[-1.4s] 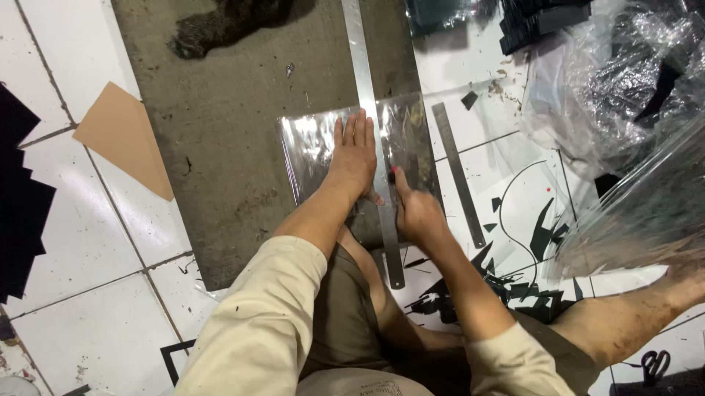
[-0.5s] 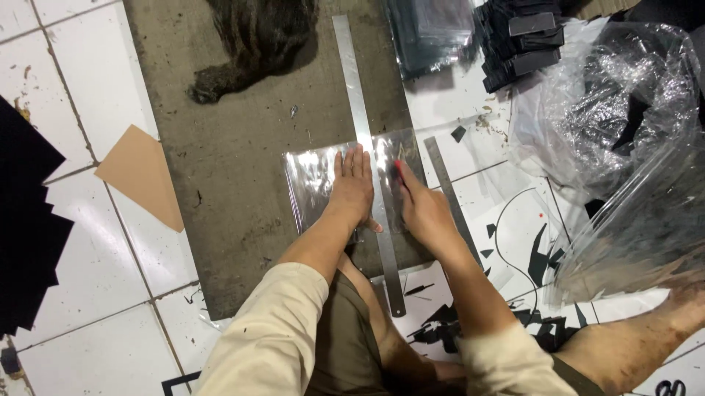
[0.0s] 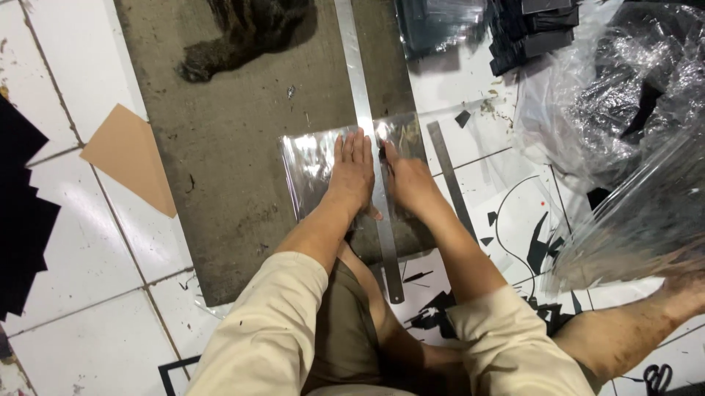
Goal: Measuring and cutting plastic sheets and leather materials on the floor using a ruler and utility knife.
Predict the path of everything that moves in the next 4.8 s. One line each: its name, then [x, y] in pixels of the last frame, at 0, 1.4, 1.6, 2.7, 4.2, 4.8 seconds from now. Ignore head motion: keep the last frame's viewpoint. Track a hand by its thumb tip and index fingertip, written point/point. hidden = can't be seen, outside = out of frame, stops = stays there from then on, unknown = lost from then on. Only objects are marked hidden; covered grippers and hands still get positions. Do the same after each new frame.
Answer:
red utility knife: [386, 155] [382, 145] [389, 182] [389, 147] [470, 200] outside
cut clear plastic piece: hidden hidden hidden hidden [442, 205] outside
left hand: [372, 202]/[366, 137] [375, 221]/[366, 139] [376, 221]/[364, 138] [371, 202]/[369, 141] [381, 230]/[368, 142] [382, 229]/[369, 143]
right hand: [392, 173]/[385, 149] [390, 156]/[383, 137] [396, 198]/[391, 174] [390, 158]/[385, 134] [432, 201]/[438, 198] outside

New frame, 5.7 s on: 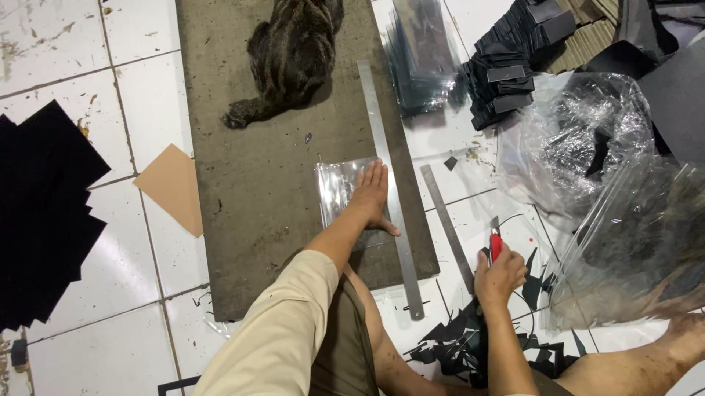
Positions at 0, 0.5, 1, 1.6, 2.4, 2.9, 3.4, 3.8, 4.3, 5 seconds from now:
long steel ruler: [390, 187] [397, 181] [382, 181] [373, 185] stops
short steel ruler: [449, 229] [449, 229] [449, 229] [449, 229] [473, 236] [463, 234] [463, 233] [463, 233] [462, 168] [452, 160]
folded clear plastic sheet: [355, 206] [363, 204] [381, 204] stops
left hand: [399, 238]/[385, 167] [367, 232]/[358, 173] [370, 240]/[370, 173] [376, 246]/[370, 176] stops
right hand: [479, 254]/[501, 244] [410, 283]/[426, 260] [382, 294]/[397, 270] [440, 251]/[440, 254] [463, 228]/[478, 238] [449, 228]/[465, 231] [449, 228]/[465, 231] [448, 228]/[464, 231] [451, 165]/[465, 169] [437, 159]/[452, 163]

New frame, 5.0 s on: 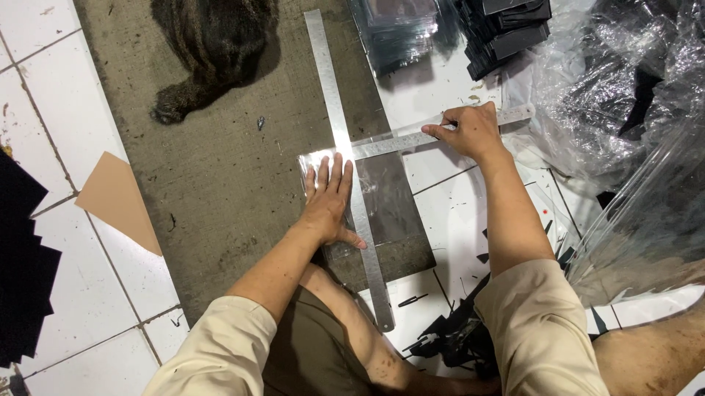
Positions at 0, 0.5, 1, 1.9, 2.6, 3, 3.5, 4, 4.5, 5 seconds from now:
red utility knife: [501, 276] [501, 276] [501, 276] [501, 276] [501, 276] [501, 276] [501, 276] [504, 245] [329, 184] [325, 194]
short steel ruler: [444, 132] [445, 131] [445, 130] [450, 199] stops
left hand: [364, 252]/[349, 163] [363, 253]/[346, 164] [362, 252]/[348, 163] [363, 254]/[345, 165] [365, 255]/[347, 165] [365, 254]/[347, 165] [364, 255]/[345, 167] [360, 255]/[344, 165] [345, 222]/[341, 161] [338, 224]/[340, 161]
right hand: [426, 130]/[445, 133] [424, 130]/[444, 132] [422, 130]/[443, 131] [403, 254]/[414, 247] [368, 287]/[378, 265] [370, 285]/[378, 263] [450, 253]/[471, 240] [505, 236]/[506, 229] [370, 185]/[364, 155] [369, 196]/[361, 170]

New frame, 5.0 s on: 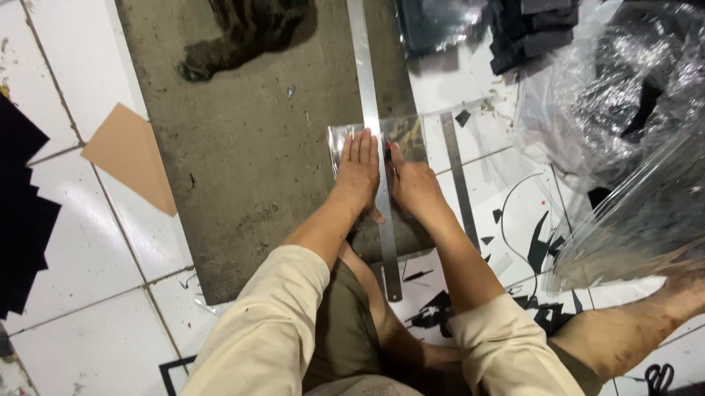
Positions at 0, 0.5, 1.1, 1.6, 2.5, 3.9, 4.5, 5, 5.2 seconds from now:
red utility knife: [393, 157] [405, 253] [396, 137] [397, 205] [393, 141] [402, 156] [401, 205] [450, 207] [453, 198]
left hand: [365, 197]/[374, 135] [378, 217]/[372, 135] [371, 200]/[375, 136] [365, 189]/[372, 134] [368, 208]/[372, 137] [371, 216]/[373, 139] [372, 209]/[374, 138] [377, 228]/[372, 141] [378, 229]/[371, 140]
right hand: [397, 172]/[390, 147] [414, 282]/[409, 244] [400, 148]/[396, 127] [403, 227]/[403, 196] [396, 151]/[393, 127] [400, 170]/[399, 140] [403, 226]/[400, 194] [430, 210]/[436, 212] [424, 200]/[432, 204]

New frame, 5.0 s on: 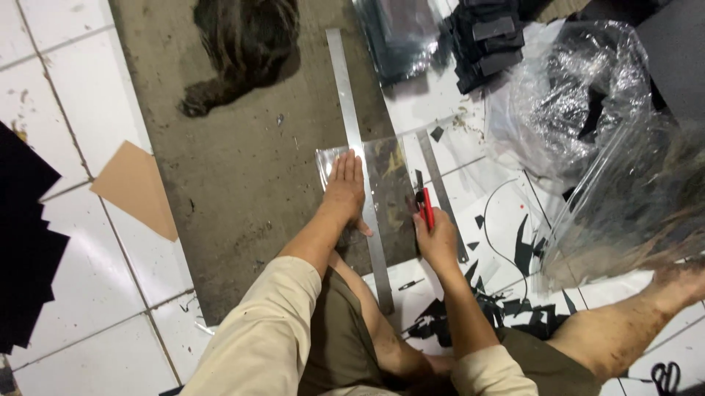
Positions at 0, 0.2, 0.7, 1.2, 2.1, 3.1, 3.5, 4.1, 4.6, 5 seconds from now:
red utility knife: [426, 206] [430, 199] [502, 82] outside [467, 284] stops
long steel ruler: [359, 172] [359, 172] [359, 172] [359, 172] [365, 166] [375, 223] stops
folded clear plastic sheet: [342, 192] [342, 192] [342, 192] [342, 192] [345, 215] hidden hidden hidden hidden hidden
cut clear plastic piece: [391, 185] [394, 183] [416, 52] outside [393, 9] stops
left hand: [368, 237]/[357, 158] [368, 238]/[355, 157] [368, 239]/[358, 156] [375, 241]/[362, 160] [332, 185]/[327, 178] [356, 368]/[361, 350] [341, 385]/[348, 368] [360, 379]/[359, 332] [346, 379]/[362, 361] [293, 372]/[307, 365]
right hand: [415, 217]/[421, 219] [409, 209]/[417, 212] [451, 109]/[468, 101] [442, 30]/[458, 16] [398, 276]/[411, 250] [432, 391]/[420, 380] outside/[416, 395] [417, 386]/[412, 392] [433, 369]/[433, 377] [421, 347]/[414, 321]

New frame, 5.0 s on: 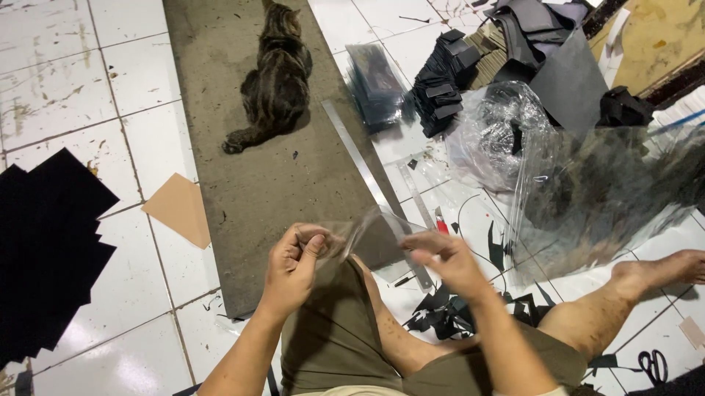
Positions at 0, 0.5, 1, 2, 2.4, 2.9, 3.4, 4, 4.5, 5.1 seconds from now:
folded clear plastic sheet: [369, 236] [418, 233] [421, 245] [432, 279] [426, 259] [402, 256] [400, 229] [399, 226] [396, 222] [392, 241]
left hand: [325, 237]/[334, 234] [364, 246]/[369, 224] [375, 245]/[376, 219] [353, 291]/[428, 270] [381, 273]/[389, 275] [375, 266]/[375, 233] [332, 283]/[390, 234] [369, 244]/[384, 235] [348, 222]/[375, 220] [355, 259]/[386, 228]
right hand: [409, 255]/[403, 240] [451, 246]/[443, 228] [467, 248]/[458, 235] [474, 258]/[469, 252] [479, 255]/[471, 255] [461, 246]/[450, 254] [464, 231]/[449, 230] [455, 235]/[446, 223] [461, 237]/[453, 225] [454, 249]/[443, 240]

